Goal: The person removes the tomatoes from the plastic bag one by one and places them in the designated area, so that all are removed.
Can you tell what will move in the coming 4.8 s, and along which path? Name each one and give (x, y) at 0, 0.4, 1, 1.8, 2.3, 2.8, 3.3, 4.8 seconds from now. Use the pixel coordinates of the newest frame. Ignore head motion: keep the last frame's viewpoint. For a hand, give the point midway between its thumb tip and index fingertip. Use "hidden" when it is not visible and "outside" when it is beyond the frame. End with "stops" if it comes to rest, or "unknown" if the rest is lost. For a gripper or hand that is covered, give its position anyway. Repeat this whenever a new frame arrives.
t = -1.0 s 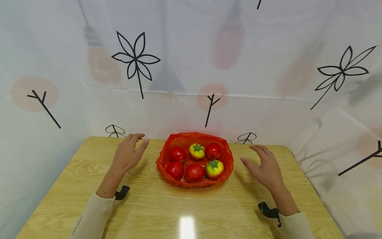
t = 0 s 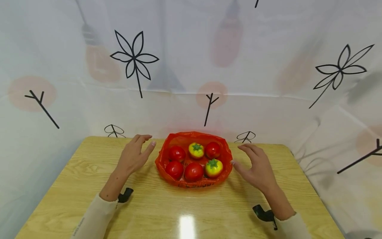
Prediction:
left hand: (158, 140) (162, 142) (167, 145) (170, 148) stops
right hand: (242, 156) (236, 159) (226, 162) (215, 166) (212, 167) (213, 168) (213, 169) (216, 164)

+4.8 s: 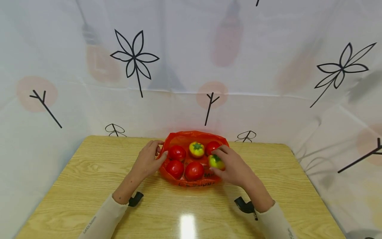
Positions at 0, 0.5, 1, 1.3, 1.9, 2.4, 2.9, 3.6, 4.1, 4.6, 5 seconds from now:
yellow-green tomato: (217, 163) (223, 158) (229, 156) (233, 154) (239, 152) (241, 151) (243, 150) (245, 151) (244, 152) stops
right hand: (216, 163) (222, 159) (228, 156) (233, 154) (239, 151) (242, 150) (245, 150) (247, 151) (246, 152) stops

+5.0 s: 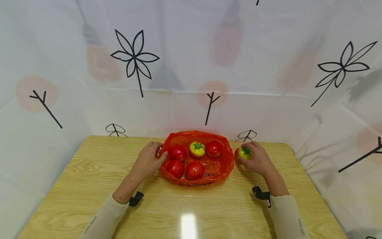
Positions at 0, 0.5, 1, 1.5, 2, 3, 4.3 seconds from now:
right hand: (246, 154) (245, 154) (246, 153) (246, 149) (241, 149) (226, 151) (213, 153)

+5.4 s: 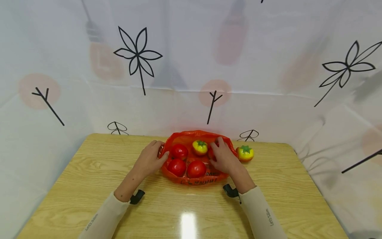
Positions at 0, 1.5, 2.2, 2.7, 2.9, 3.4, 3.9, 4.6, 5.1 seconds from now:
red tomato: (213, 151) (213, 151) (223, 147) (230, 146) (234, 144) (240, 143) (246, 144) (254, 144) (260, 145)
right hand: (215, 154) (215, 152) (226, 148) (233, 145) (235, 145) (243, 144) (250, 144) (258, 144) (264, 145)

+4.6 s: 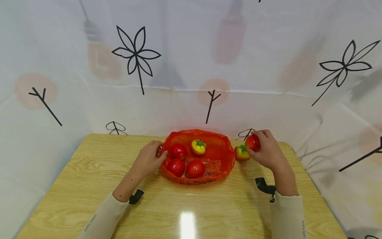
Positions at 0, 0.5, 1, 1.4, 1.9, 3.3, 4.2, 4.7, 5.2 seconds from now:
red tomato: (252, 143) (259, 144) (262, 147) (261, 149) (260, 151) stops
right hand: (256, 143) (263, 144) (267, 148) (267, 150) (265, 153) (263, 149) (253, 143) (242, 144) (230, 145)

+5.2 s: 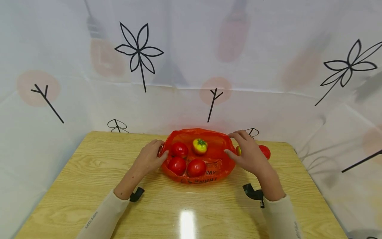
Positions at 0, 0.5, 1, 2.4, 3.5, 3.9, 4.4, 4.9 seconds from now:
right hand: (232, 145) (224, 146) (217, 147) (205, 147) (204, 150) stops

